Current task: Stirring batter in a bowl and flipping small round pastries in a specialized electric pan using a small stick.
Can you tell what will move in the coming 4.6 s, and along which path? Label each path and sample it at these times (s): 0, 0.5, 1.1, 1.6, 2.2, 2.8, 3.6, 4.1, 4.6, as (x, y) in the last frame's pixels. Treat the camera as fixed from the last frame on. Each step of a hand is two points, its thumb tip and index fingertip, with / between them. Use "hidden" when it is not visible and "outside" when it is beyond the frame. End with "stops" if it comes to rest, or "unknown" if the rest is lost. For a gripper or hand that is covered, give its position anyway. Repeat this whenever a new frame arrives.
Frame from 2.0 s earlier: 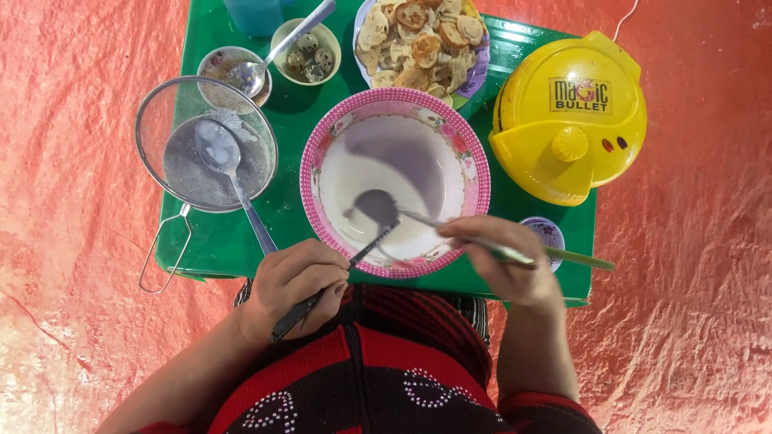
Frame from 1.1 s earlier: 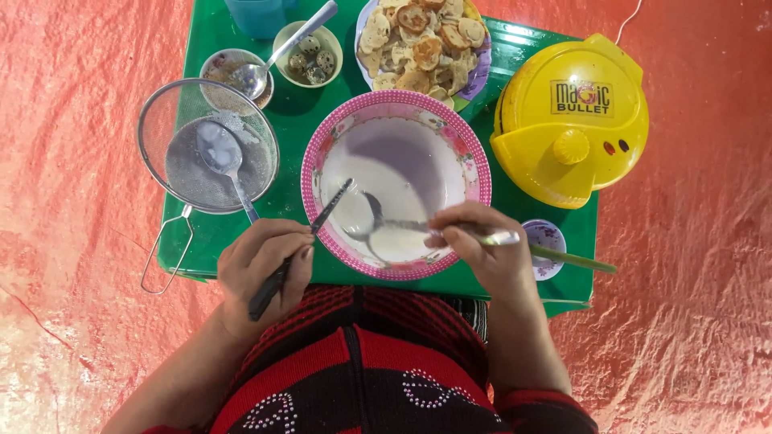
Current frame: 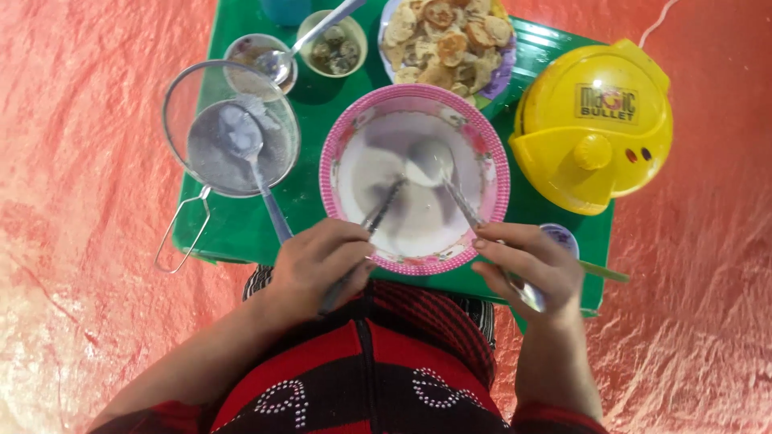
metal ladle: (468, 215) (464, 218) (452, 221) stops
pair of black chopsticks: (364, 239) (393, 233) (389, 224) stops
wire mesh strainer: (232, 130) (232, 130) (232, 130) (232, 130) (227, 127) (193, 110) (203, 122) (206, 124) (200, 122)
batter-coated metal spoon: (259, 176) (259, 176) (259, 176) (259, 176) (259, 176) (282, 157) (273, 186) (266, 180) (267, 167)
left hand: (369, 258)/(369, 254) (421, 299)/(405, 250) (348, 287)/(370, 261) (230, 220)/(168, 164) (212, 217)/(201, 191) (206, 208)/(184, 187) (202, 220)/(187, 198) stops
right hand: (478, 262)/(478, 249) (468, 284)/(471, 254) (512, 344)/(512, 305) (332, 307)/(327, 279) (283, 267)/(307, 192) (299, 224)/(285, 220) (284, 239)/(280, 229) (282, 230)/(275, 221) (290, 228)/(276, 220)

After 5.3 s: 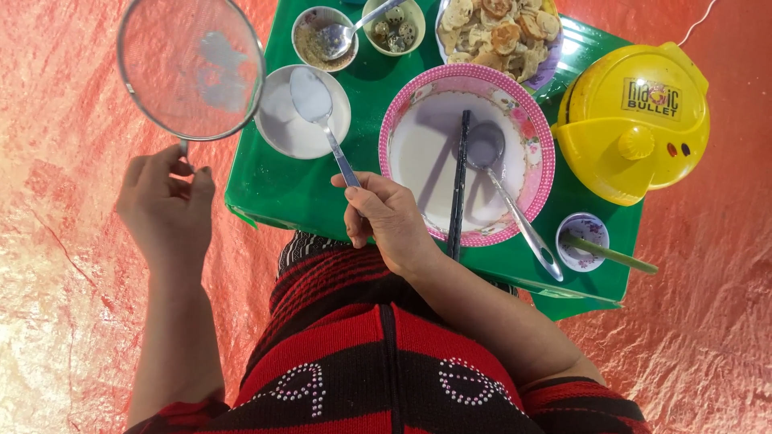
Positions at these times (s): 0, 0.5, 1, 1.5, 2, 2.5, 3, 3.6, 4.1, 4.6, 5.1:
wire mesh strainer: (191, 66) (341, 116) (444, 139) (446, 152) (446, 154) (443, 152) (442, 151) (439, 141) (467, 127) (459, 119) (300, 92)
batter-coated metal spoon: (330, 137) (419, 118) (523, 165) (541, 148) (511, 188) (510, 184) (507, 182) (549, 185) (516, 191) (507, 183) (493, 124)
left hand: (202, 171)/(187, 148) (292, 185)/(291, 161) (375, 199)/(370, 176) (371, 206)/(375, 180) (374, 206)/(376, 182) (371, 204)/(375, 181) (370, 203)/(374, 180) (366, 199)/(369, 174) (387, 192)/(389, 168) (385, 186)/(385, 161) (262, 182)/(256, 155)
right hand: (354, 190)/(336, 184) (454, 209)/(427, 180) (548, 259)/(534, 227) (555, 246)/(548, 219) (530, 239)/(528, 222) (526, 230)/(524, 216) (533, 232)/(530, 220) (573, 237)/(568, 224) (537, 235)/(531, 222) (533, 231)/(528, 217) (563, 169)/(531, 164)

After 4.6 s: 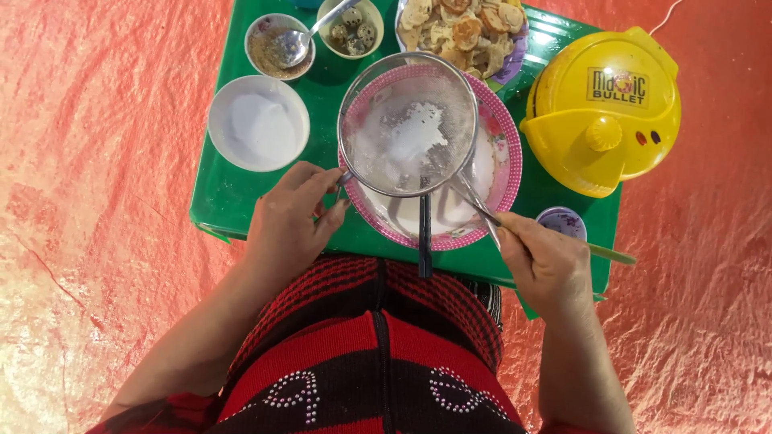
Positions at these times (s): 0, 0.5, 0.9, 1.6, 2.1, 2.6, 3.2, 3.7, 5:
metal ladle: (478, 207) (478, 207) (478, 207) (478, 207) (488, 204) (491, 190) (488, 196) (480, 187) (489, 174)
pair of black chopsticks: (425, 204) (425, 204) (425, 204) (425, 204) (425, 204) (430, 208) (372, 202) (353, 182) (398, 232)
wire mesh strainer: (408, 125) (248, 113) (247, 116) (273, 110) stops
batter-coated metal spoon: (461, 186) (431, 130) (299, 155) (281, 158) stops
left hand: (345, 198)/(343, 173) (225, 204)/(215, 179) (222, 202)/(210, 175) (234, 195)/(191, 148) (322, 247)/(330, 220) (441, 268)/(445, 258) (377, 224)/(376, 199) (351, 187)/(350, 182) (391, 246)/(399, 240)
right hand: (498, 229)/(492, 215) (513, 167)/(483, 164) (339, 177)/(328, 161) (571, 227)/(574, 187) (483, 255)/(493, 229) (499, 222)/(504, 214) (493, 227)/(497, 226) (485, 214)/(483, 209) (497, 199)/(491, 192)

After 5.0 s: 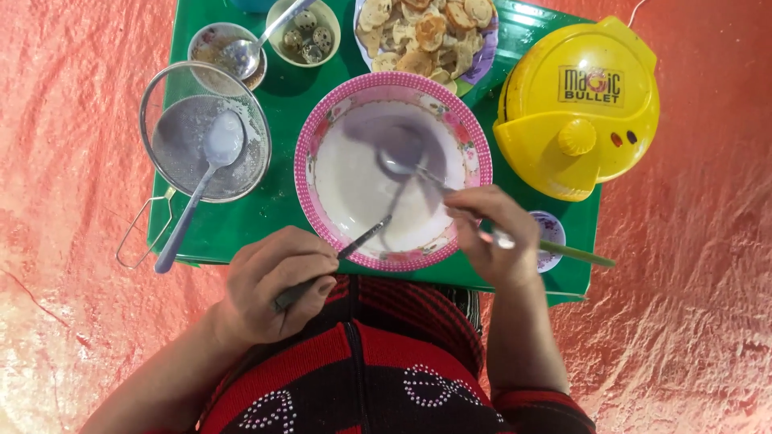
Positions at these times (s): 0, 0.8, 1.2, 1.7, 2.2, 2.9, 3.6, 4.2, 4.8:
metal ladle: (440, 187) (449, 220) (416, 202) (442, 236) (431, 223) (452, 186) (450, 190) (449, 204) (395, 198)
pair of black chopsticks: (334, 260) (333, 269) (330, 266) (308, 232) (352, 271) (335, 257) (294, 234) (326, 270) (326, 265)
left hand: (329, 274)/(339, 266) (327, 286)/(338, 277) (324, 282)/(335, 274) (302, 246)/(311, 236) (341, 290)/(356, 286) (330, 274)/(338, 266) (284, 250)/(294, 238) (316, 289)/(330, 281) (315, 286)/(329, 276)
right hand: (454, 210)/(447, 203) (482, 230)/(476, 222) (428, 222)/(422, 212) (466, 245)/(461, 235) (457, 237)/(449, 229) (469, 209)/(464, 200) (467, 211)/(461, 200) (482, 233)/(466, 212) (405, 246)/(388, 231)

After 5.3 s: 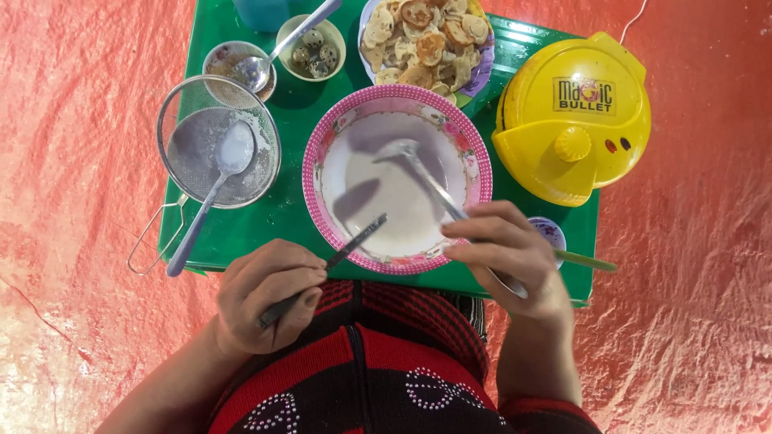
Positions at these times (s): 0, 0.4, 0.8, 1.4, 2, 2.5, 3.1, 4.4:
metal ladle: (444, 201) (453, 174) (475, 228) (426, 200) (525, 193) (449, 238) (419, 234) (447, 259)
pair of black chopsticks: (324, 268) (303, 224) (302, 245) (291, 263) (309, 256) (320, 258) (335, 248) (314, 276)
left hand: (312, 287)/(328, 276) (296, 245)/(303, 231) (295, 259)/(302, 253) (275, 288)/(286, 277) (316, 278)/(304, 269) (321, 273)/(318, 266) (341, 272)/(342, 264) (316, 272)/(321, 276)
right hand: (471, 253)/(446, 255) (473, 218)/(454, 219) (504, 256)/(489, 247) (451, 210)/(445, 205) (572, 321)/(584, 312) (471, 273)/(474, 257) (424, 266)/(428, 254) (465, 276)/(461, 266)

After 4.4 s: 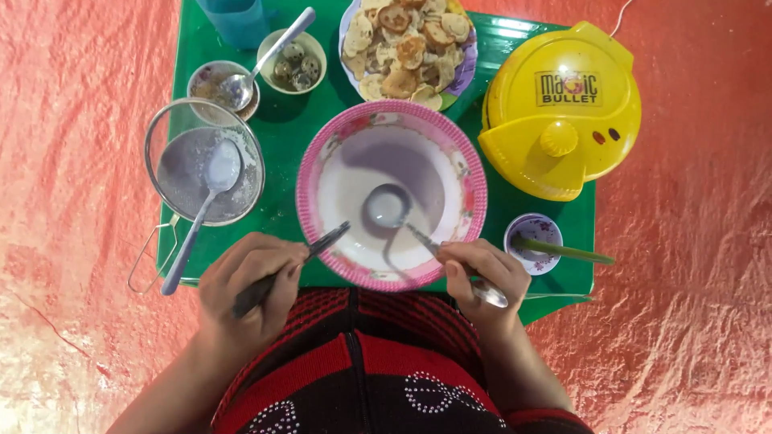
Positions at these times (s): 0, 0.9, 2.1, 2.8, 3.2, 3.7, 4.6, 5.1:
metal ladle: (429, 245) (440, 221) (415, 213) (424, 215) (444, 230) (439, 254) (471, 244) (448, 223)
pair of black chopsticks: (294, 264) (289, 252) (267, 240) (288, 262) (307, 283) (285, 293) (304, 248) (284, 250)
left hand: (295, 260)/(302, 264) (292, 250)/(297, 255) (264, 258)/(274, 247) (287, 266)/(295, 264) (307, 292)/(318, 289) (284, 310)/(287, 299) (304, 255)/(311, 254) (274, 263)/(285, 255)
right hand: (447, 261)/(444, 251) (446, 239)/(440, 229) (424, 237)/(418, 236) (435, 236)/(425, 227) (462, 246)/(460, 235) (469, 262)/(464, 241) (501, 253)/(495, 240) (474, 230)/(476, 222)

